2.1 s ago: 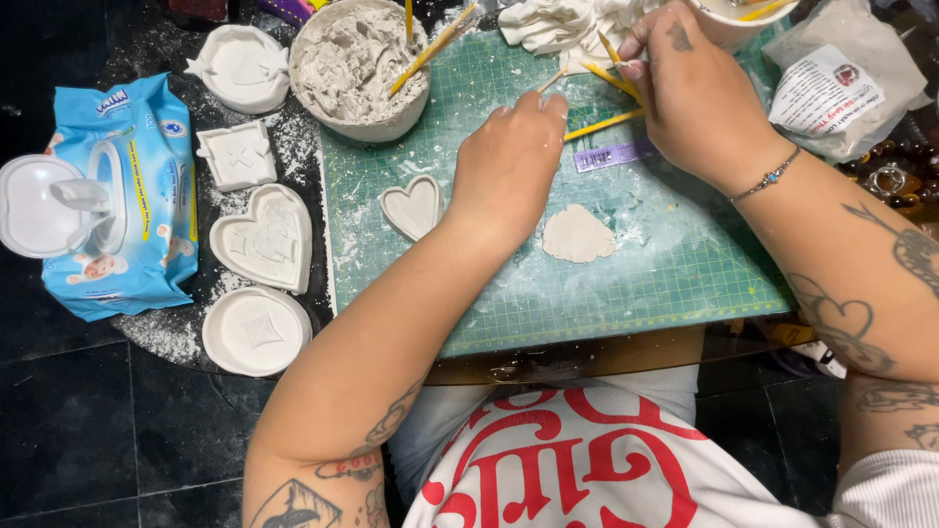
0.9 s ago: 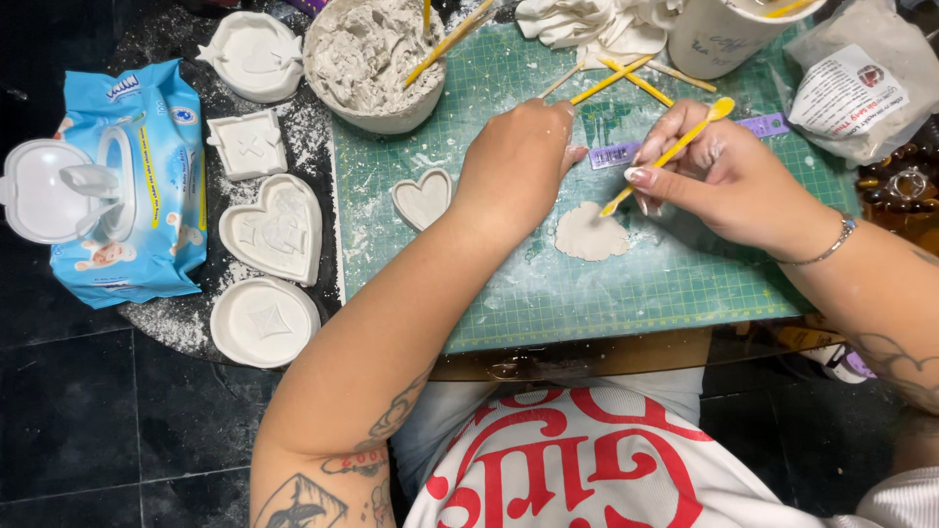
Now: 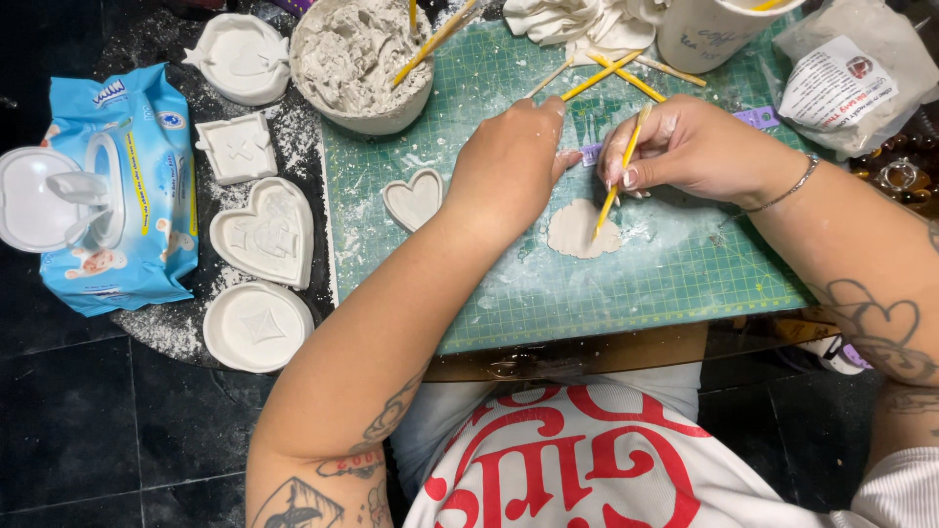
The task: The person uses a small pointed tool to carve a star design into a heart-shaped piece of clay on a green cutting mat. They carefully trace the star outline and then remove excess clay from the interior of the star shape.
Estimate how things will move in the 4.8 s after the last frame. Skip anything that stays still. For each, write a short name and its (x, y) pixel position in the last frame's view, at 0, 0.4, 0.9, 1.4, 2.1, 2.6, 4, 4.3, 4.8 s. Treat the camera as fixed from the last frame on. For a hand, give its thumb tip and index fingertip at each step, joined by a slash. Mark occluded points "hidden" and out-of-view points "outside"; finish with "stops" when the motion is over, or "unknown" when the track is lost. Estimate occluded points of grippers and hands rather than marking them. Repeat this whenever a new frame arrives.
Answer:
yellow sculpting tool with spoon-shaped end: (619, 173) (601, 174) (599, 179) (600, 179) (597, 178) (597, 160) (634, 200) stops
right hand: (618, 182)/(612, 183) (591, 179)/(602, 162) (590, 188)/(599, 172) (590, 189)/(598, 174) (587, 190)/(595, 175) (590, 169)/(598, 152) (615, 200)/(660, 190) (612, 201)/(657, 191) (608, 204)/(651, 194)

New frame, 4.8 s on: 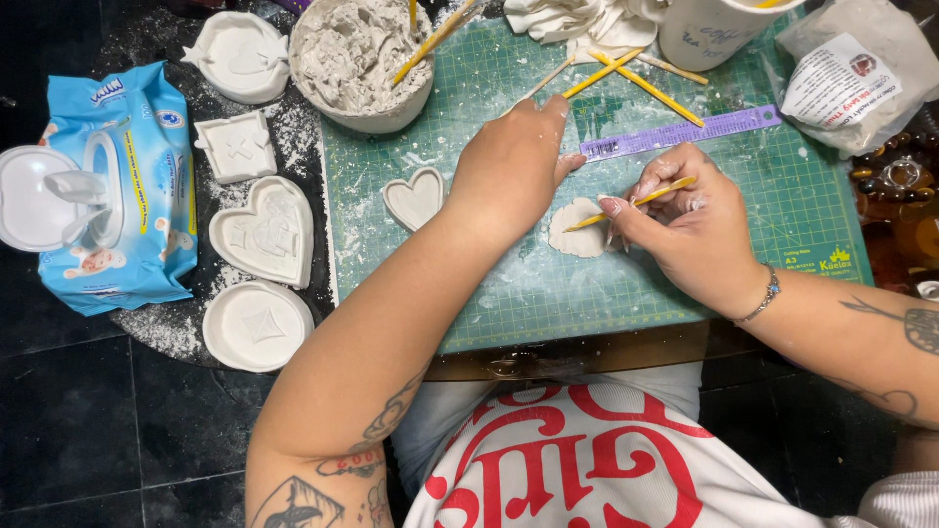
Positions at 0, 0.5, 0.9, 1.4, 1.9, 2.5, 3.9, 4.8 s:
yellow sculpting tool with spoon-shaped end: (631, 205) (639, 202) (656, 196) (671, 193) (679, 146) (648, 164) (646, 212) (643, 216)
right hand: (610, 204)/(653, 194) (618, 200)/(659, 193) (636, 191)/(678, 185) (651, 183)/(687, 182) (666, 143)/(668, 131) (624, 173)/(660, 154) (615, 208)/(645, 205) (613, 212)/(639, 211)

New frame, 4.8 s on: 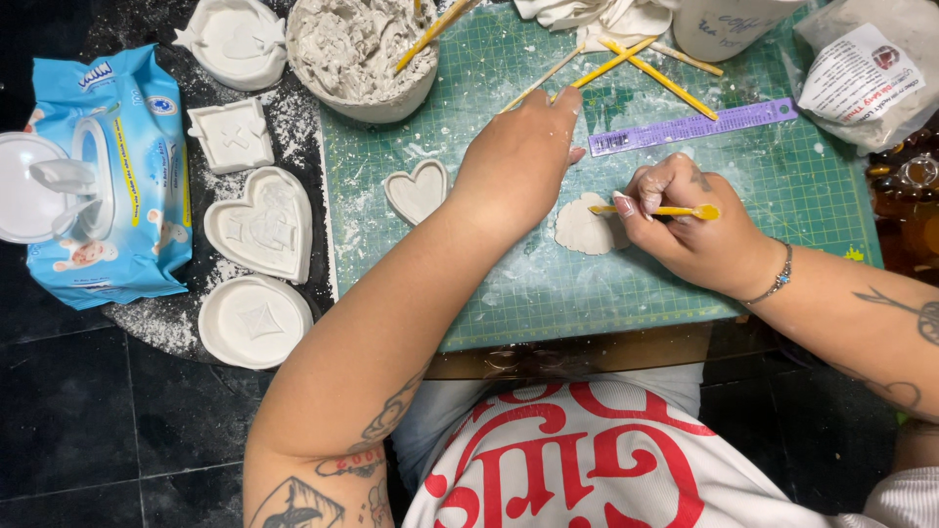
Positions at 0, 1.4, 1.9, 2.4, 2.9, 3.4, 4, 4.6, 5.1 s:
yellow sculpting tool with spoon-shaped end: (654, 211) (656, 220) (662, 223) (692, 171) (663, 187) (646, 144) (629, 148) (627, 147) (620, 151)
left hand: (574, 151)/(567, 112) (574, 156)/(569, 115) (575, 155)/(568, 116) (575, 153)/(570, 110) (575, 154)/(569, 112) (577, 154)/(568, 115) (576, 153)/(570, 124) (558, 141)/(564, 130) (566, 145)/(561, 125)
right hand: (623, 206)/(651, 206) (624, 214)/(653, 217) (629, 216)/(658, 219) (656, 164)/(695, 161) (623, 182)/(662, 184) (632, 162)/(628, 158) (614, 172)/(626, 151) (615, 169)/(618, 148) (606, 174)/(610, 154)

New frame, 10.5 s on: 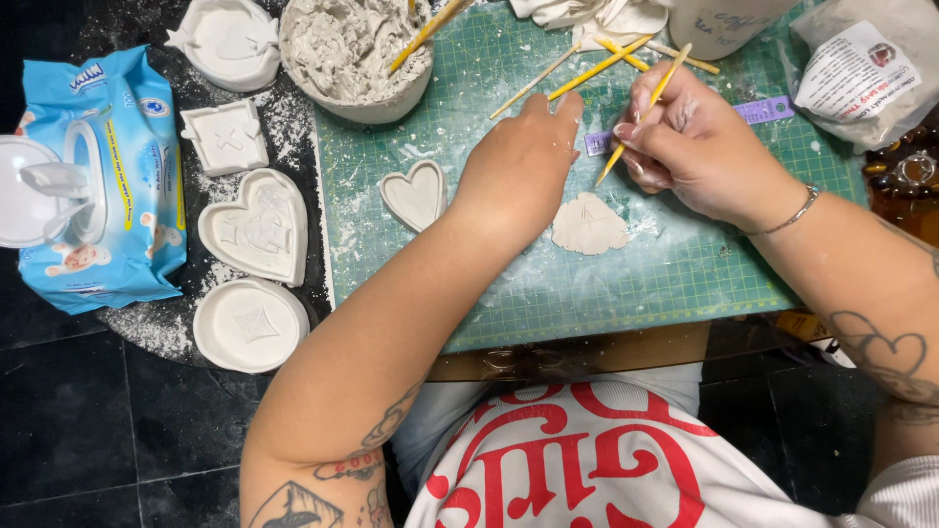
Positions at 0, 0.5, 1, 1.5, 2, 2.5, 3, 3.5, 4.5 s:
yellow sculpting tool with spoon-shaped end: (643, 114) (691, 180) (672, 187) (651, 227) (648, 230) (645, 240) (651, 246) (684, 165) (672, 197)
right hand: (620, 130)/(644, 113) (645, 168)/(695, 174) (635, 185)/(672, 183) (617, 223)/(646, 224) (616, 226)/(642, 224) (617, 237)/(642, 239) (626, 242)/(645, 239) (657, 171)/(668, 170) (635, 213)/(661, 201)

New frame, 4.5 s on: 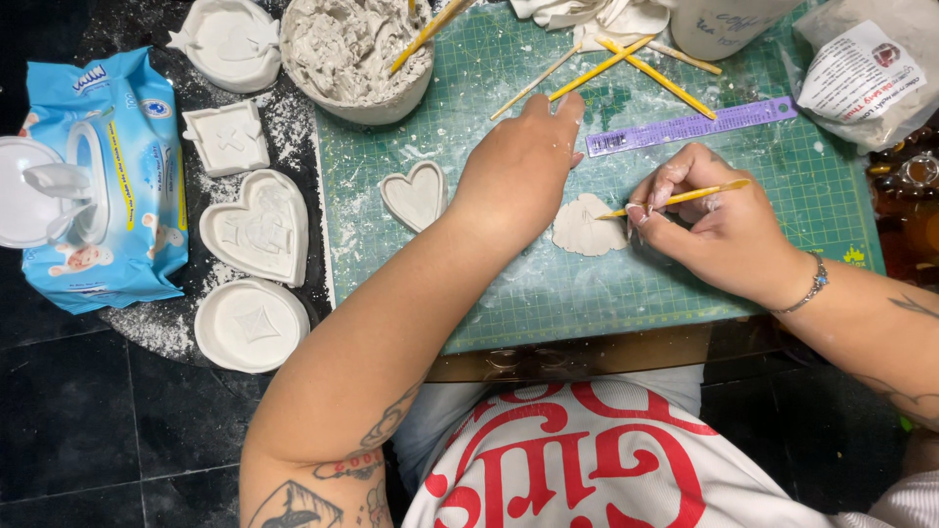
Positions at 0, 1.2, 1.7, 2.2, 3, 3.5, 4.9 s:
right hand: (636, 215)/(663, 203) (636, 218)/(662, 211) (642, 214)/(670, 207) (635, 220)/(670, 216) (635, 219)/(670, 214) (634, 219)/(670, 214) (638, 199)/(672, 185)

